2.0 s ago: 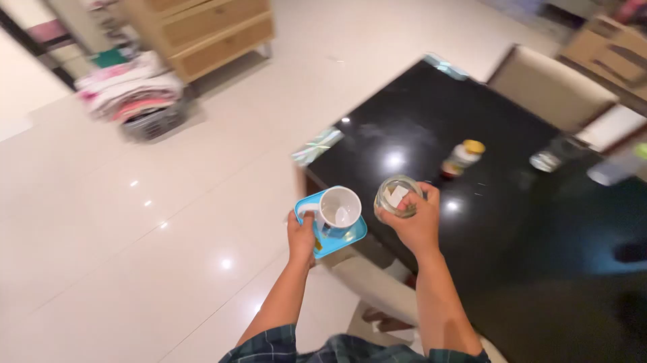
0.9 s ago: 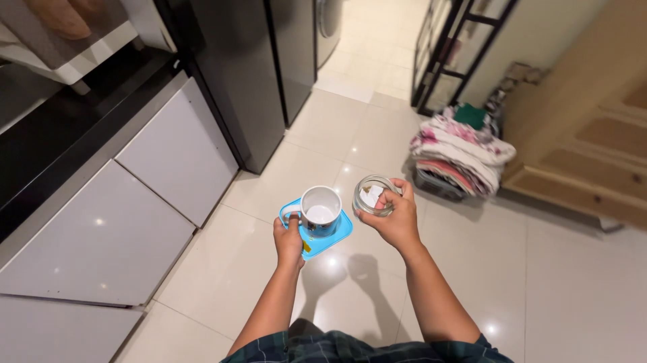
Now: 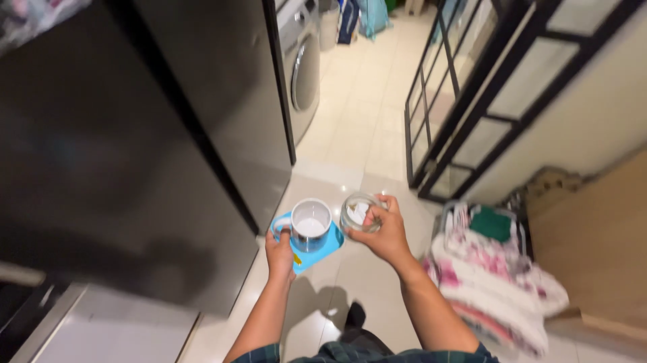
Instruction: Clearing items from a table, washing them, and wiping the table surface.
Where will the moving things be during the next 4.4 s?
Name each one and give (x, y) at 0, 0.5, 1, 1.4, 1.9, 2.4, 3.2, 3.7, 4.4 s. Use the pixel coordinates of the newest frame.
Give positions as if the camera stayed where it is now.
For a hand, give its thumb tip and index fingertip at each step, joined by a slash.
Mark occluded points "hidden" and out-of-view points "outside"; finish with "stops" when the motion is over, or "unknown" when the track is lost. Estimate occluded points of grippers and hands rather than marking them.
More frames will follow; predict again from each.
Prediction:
white printed mug: (310, 223) (330, 114) (342, 50) (345, 16) outside outside outside outside outside
blue plastic lid: (313, 248) (335, 132) (344, 63) (348, 27) outside outside outside outside outside
small glass jar: (360, 214) (371, 81) (376, 10) outside outside outside outside outside outside
left hand: (288, 223)/(277, 224) (314, 113)/(311, 119) (327, 48)/(324, 53) (334, 14)/(331, 20) outside outside outside outside outside
right hand: (348, 230)/(368, 226) (363, 98)/(377, 96) (367, 26)/(380, 26) outside outside outside outside outside outside

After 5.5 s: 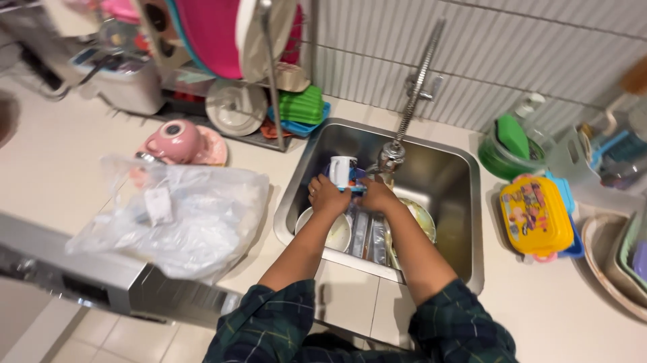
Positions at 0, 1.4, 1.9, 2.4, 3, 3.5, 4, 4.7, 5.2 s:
left hand: (348, 189)/(320, 176) outside outside outside outside outside unknown
right hand: (354, 199)/(359, 180) outside outside outside outside outside outside unknown

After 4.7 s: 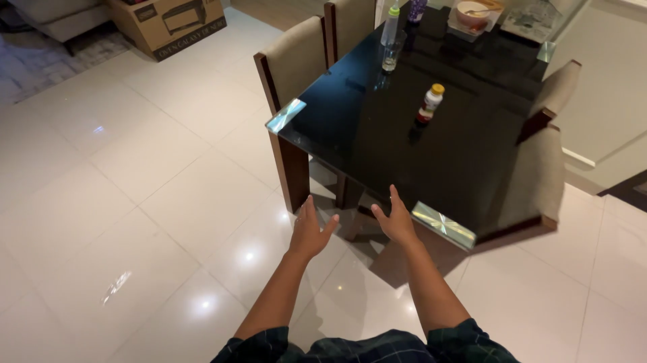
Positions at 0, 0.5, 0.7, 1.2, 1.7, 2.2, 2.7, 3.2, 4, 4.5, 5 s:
white bottle with yellow cap: (430, 104) (430, 104) (430, 104) (430, 104) (412, 107) (345, 73) (342, 56) (344, 31) (331, 0) outside outside
clear drinking glass: (390, 55) (390, 55) (390, 55) (390, 55) (390, 55) (390, 55) (390, 55) (392, 56) (354, 14) outside outside
left hand: (337, 217)/(310, 199) (316, 112)/(308, 104) (334, 97)/(331, 92) (370, 84)/(372, 82) (372, 82)/(376, 83) (335, 61)/(348, 62) (336, 54)/(344, 50) (340, 24)/(345, 27) outside outside outside
right hand: (373, 204)/(393, 187) (344, 123)/(369, 124) (359, 110)/(383, 113) (404, 94)/(434, 102) (400, 96)/(416, 101) (330, 72)/(343, 74) (366, 46)/(383, 39) (379, 39)/(381, 42) outside/(346, 1) outside (398, 14)/(401, 21)

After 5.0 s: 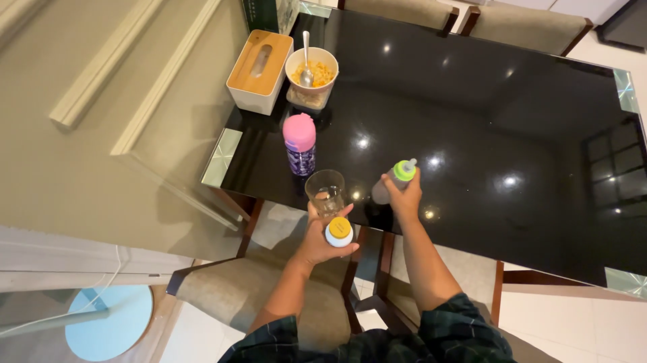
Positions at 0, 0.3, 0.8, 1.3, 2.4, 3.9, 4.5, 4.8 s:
white bottle with yellow cap: (339, 233) (306, 225) (273, 183) (288, 178) outside outside outside outside
clear drinking glass: (326, 194) (289, 190) (252, 151) (269, 144) outside outside outside outside
baby bottle with green collar: (394, 182) (349, 180) (318, 170) (318, 172) outside outside outside outside
purple bottle with pink lid: (300, 145) (300, 145) (300, 145) (307, 145) outside outside outside outside
left hand: (359, 253)/(350, 207) (328, 242)/(315, 198) (293, 194)/(275, 158) (305, 188)/(290, 152) outside outside outside outside
right hand: (383, 175)/(405, 165) (329, 171)/(347, 150) (308, 181)/(306, 161) (307, 186)/(306, 164) outside outside outside outside

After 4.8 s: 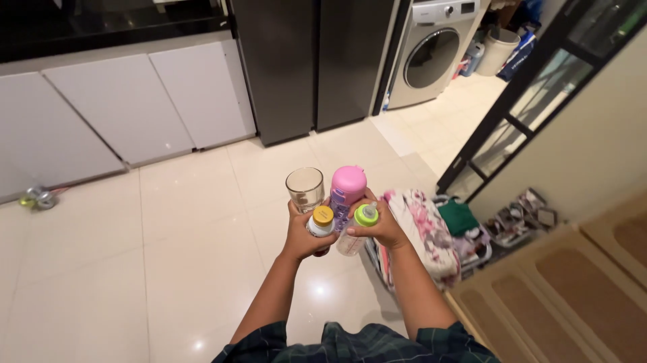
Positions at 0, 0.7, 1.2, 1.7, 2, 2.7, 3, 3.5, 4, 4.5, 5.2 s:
white bottle with yellow cap: (321, 226) (333, 75) (388, 27) (436, 5) outside outside outside outside outside outside outside
clear drinking glass: (305, 190) (329, 58) (389, 16) outside outside outside outside outside outside outside outside
baby bottle with green collar: (360, 227) (358, 84) (407, 50) (451, 21) (481, 1) outside outside outside outside outside outside
purple bottle with pink lid: (346, 194) (353, 52) (407, 21) outside outside outside outside outside outside outside outside
left hand: (337, 240)/(325, 199) (342, 91)/(341, 67) (392, 41)/(397, 24) (439, 17)/(444, 2) outside outside outside outside outside outside outside
right hand: (343, 239)/(348, 218) (344, 74)/(351, 65) (397, 39)/(404, 33) (444, 9)/(450, 5) outside outside outside outside outside outside outside

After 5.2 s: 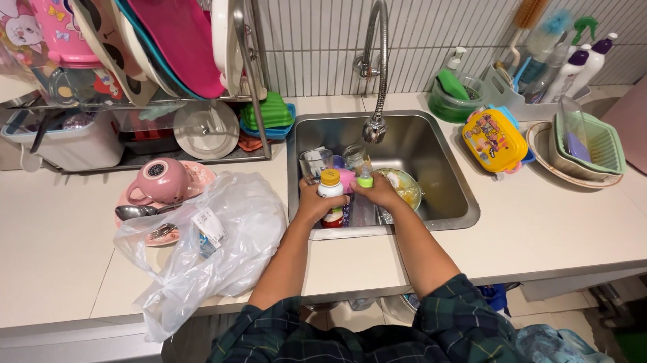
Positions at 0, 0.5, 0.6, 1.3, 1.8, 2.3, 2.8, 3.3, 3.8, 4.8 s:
white bottle with yellow cap: (331, 196) (349, 202) (358, 204) (366, 183) (356, 185) (338, 197) (310, 240) (310, 245) hidden hidden
clear drinking glass: (317, 166) (361, 161) (371, 162) (392, 182) (390, 181) (387, 202) (387, 202) (387, 202) hidden hidden
left hand: (348, 201)/(329, 186) (364, 219)/(363, 191) (371, 222)/(373, 196) (390, 190)/(370, 174) (381, 185)/(359, 177) (369, 196)/(342, 184) (323, 254)/(300, 226) (363, 306)/(325, 283) outside/(639, 350) outside
right hand: (343, 185)/(360, 179) (352, 170)/(367, 123) (361, 175)/(372, 137) (390, 200)/(404, 171) (396, 203)/(398, 182) (379, 192)/(380, 182) (312, 256)/(312, 215) (379, 299)/(394, 251) outside unknown

